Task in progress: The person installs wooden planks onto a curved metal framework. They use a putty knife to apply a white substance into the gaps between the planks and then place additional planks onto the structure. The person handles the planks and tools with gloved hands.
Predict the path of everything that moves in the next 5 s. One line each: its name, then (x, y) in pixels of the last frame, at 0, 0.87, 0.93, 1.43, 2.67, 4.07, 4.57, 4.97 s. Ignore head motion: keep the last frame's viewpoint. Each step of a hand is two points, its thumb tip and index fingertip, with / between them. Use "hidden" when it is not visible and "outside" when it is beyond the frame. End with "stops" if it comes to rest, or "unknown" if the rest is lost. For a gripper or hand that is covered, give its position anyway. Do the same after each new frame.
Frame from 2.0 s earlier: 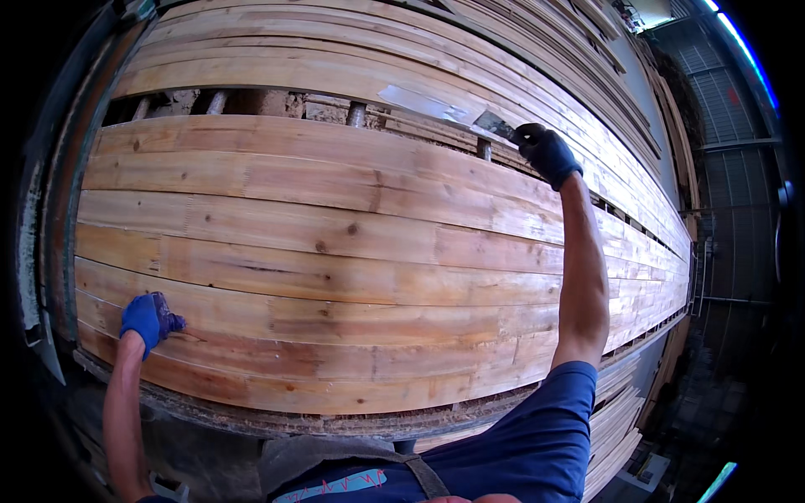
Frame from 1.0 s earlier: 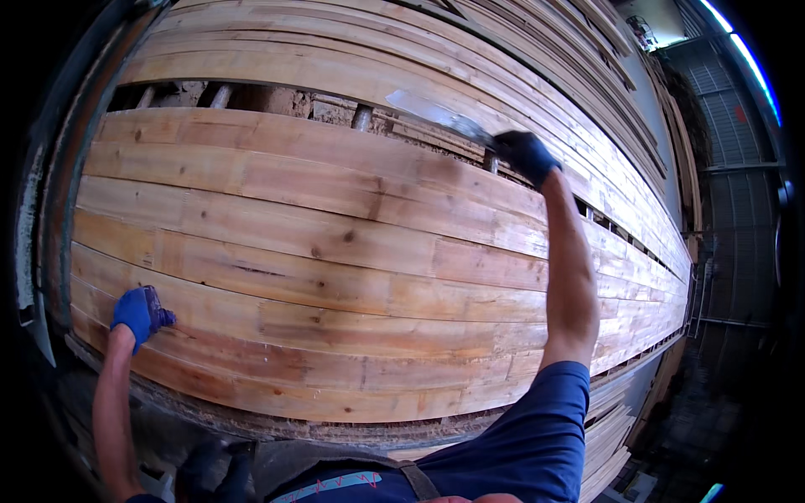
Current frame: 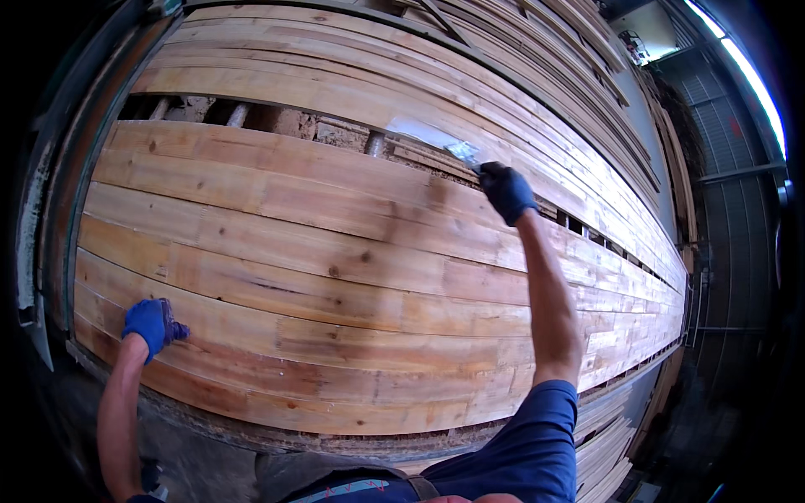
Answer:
metal putty knife: (468, 157) (459, 159) (459, 164) (467, 260) (523, 313) (472, 175) (460, 166) (463, 161)
long wooden plank with putty patch: (387, 114) (387, 114) (387, 114) (402, 120) (359, 217) (401, 130) (398, 127) (396, 125)
left hand: (184, 332)/(164, 319) (190, 322)/(176, 320) (179, 296)/(169, 301) (149, 85)/(142, 90) (83, 190)/(80, 178) (165, 104)/(162, 88) unknown
right hand: (483, 175)/(482, 172) (470, 180)/(471, 177) (470, 189)/(470, 182) (466, 296)/(474, 281) (510, 335)/(525, 319) (472, 196)/(482, 192) (456, 186)/(462, 191) (461, 182)/(466, 188)

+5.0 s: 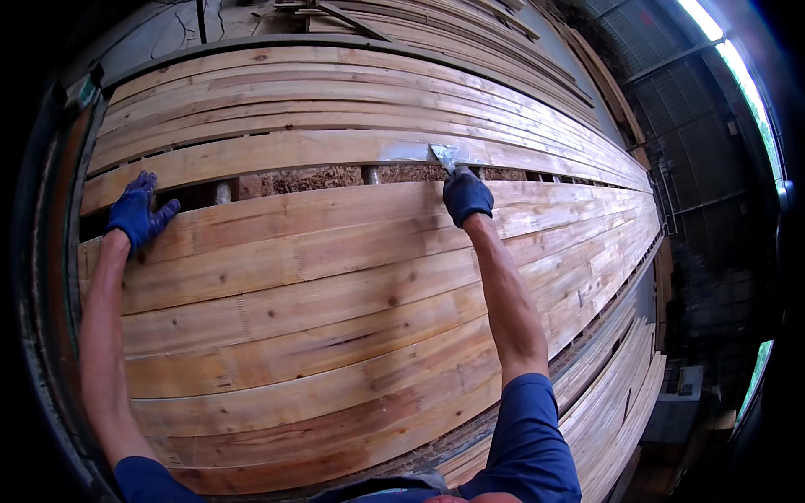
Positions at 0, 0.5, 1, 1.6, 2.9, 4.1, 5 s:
metal putty knife: (447, 160) (434, 157) (410, 160) (430, 150) (486, 178) (402, 341) outside
left hand: (174, 204)/(151, 176) (177, 205)/(151, 177) (180, 204)/(152, 175) (175, 195)/(141, 179) (182, 192)/(149, 172) (282, 462)/(260, 456) outside
right hand: (453, 179)/(456, 182) (442, 176)/(446, 180) (421, 175)/(425, 179) (447, 154)/(445, 153) (491, 189)/(482, 192) (433, 369)/(403, 359) outside/(276, 502)

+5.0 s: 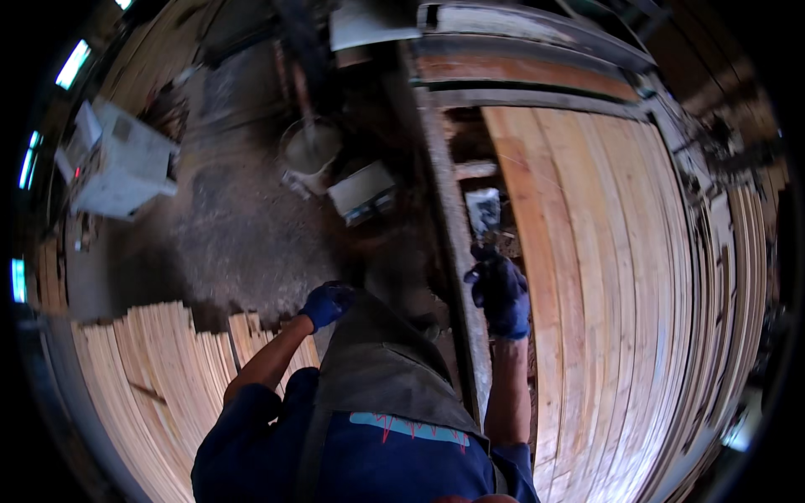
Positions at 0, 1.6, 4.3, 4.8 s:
metal putty knife: (484, 220) (329, 163) hidden hidden
left hand: (349, 298)/(351, 291) (339, 197)/(345, 193) unknown
right hand: (504, 260)/(481, 253) (324, 190)/(331, 169) (535, 230)/(541, 240) (536, 152)/(539, 156)

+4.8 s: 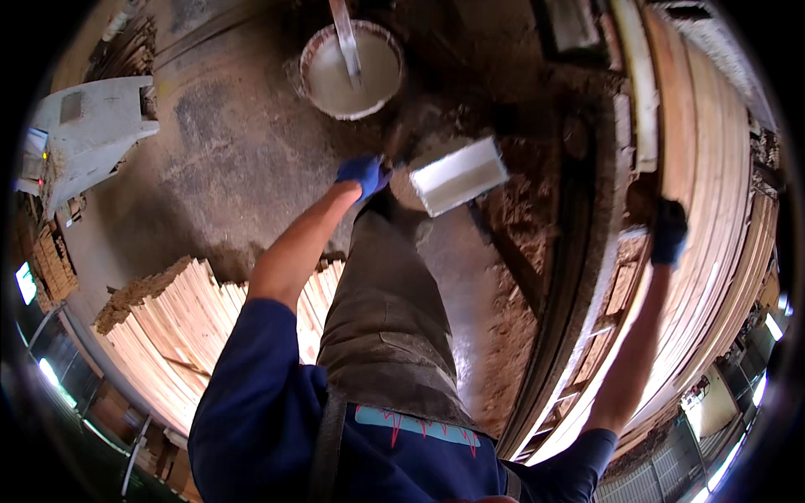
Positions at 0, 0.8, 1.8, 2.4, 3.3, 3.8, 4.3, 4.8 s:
metal putty knife: hidden (371, 160) (428, 203) (421, 207) (432, 227) (438, 206) (429, 221) (434, 209)
left hand: (389, 169)/(378, 162) (364, 201)/(357, 201) (240, 252)/(246, 258) (249, 261)/(255, 264) (247, 268)/(254, 274) (240, 277)/(247, 282) stops
right hand: (661, 204)/(660, 203) (389, 279)/(388, 271) (427, 213)/(424, 218) (419, 223)/(416, 224) (429, 263)/(441, 249) (436, 227)/(435, 231) (430, 237)/(429, 238) (428, 219)/(437, 223)

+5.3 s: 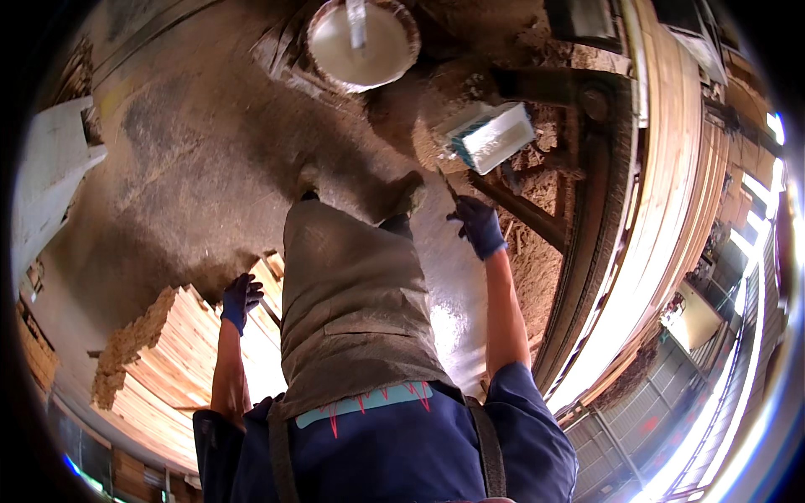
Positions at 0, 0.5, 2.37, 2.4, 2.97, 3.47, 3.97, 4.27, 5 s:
metal putty knife: (449, 187) (478, 182) (461, 169) (462, 172) (418, 157) hidden hidden hidden hidden
left hand: (245, 274)/(254, 277) (255, 270)/(261, 272) (366, 168)/(361, 175) (371, 169)/(364, 176) (420, 190)/(409, 197) (428, 90)/(419, 88) (326, 105)/(314, 113) (284, 135)/(274, 140) (326, 128)/(322, 124)
right hand: (457, 213)/(452, 206) (474, 210)/(478, 203) (450, 205)/(458, 199) (448, 205)/(456, 199) (409, 202)/(418, 193) (385, 318)/(378, 316) (359, 289)/(352, 283) (336, 305)/(329, 297) (313, 290)/(310, 287)

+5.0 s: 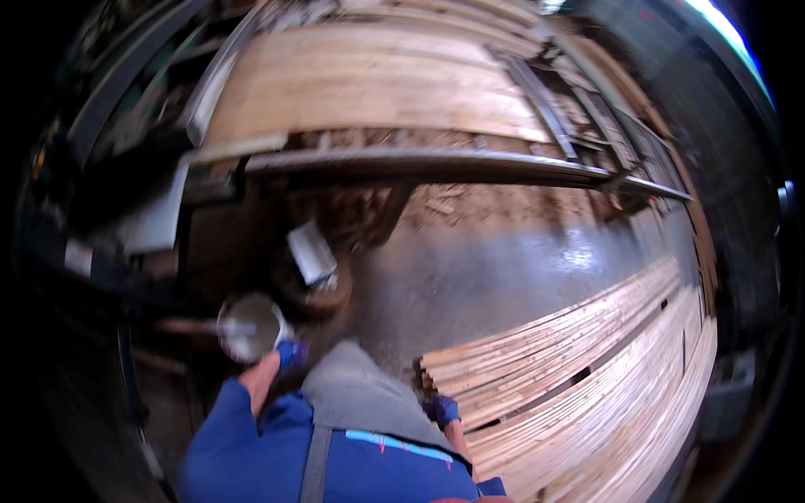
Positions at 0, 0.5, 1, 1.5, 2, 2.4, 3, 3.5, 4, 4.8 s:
metal putty knife: hidden hidden (275, 286) (302, 155) (399, 40) (370, 35) (333, 40) (265, 43) (269, 91) (388, 257)
left hand: (306, 362)/(304, 363) (305, 295)/(299, 300) (284, 300)/(282, 304) (325, 177)/(327, 186) (245, 294)/(247, 293) (289, 312)/(295, 316) (350, 337)/(359, 340) (399, 390)/(409, 388) (377, 434)/(386, 426) (388, 438)/(396, 430)
right hand: (425, 398)/(424, 400) (455, 406)/(454, 410) (443, 369)/(443, 371) (331, 192)/(330, 158) (408, 42)/(410, 42) (376, 37)/(376, 36) (339, 36)/(339, 37) (276, 32)/(276, 38) (316, 69)/(306, 85) (412, 259)/(399, 251)

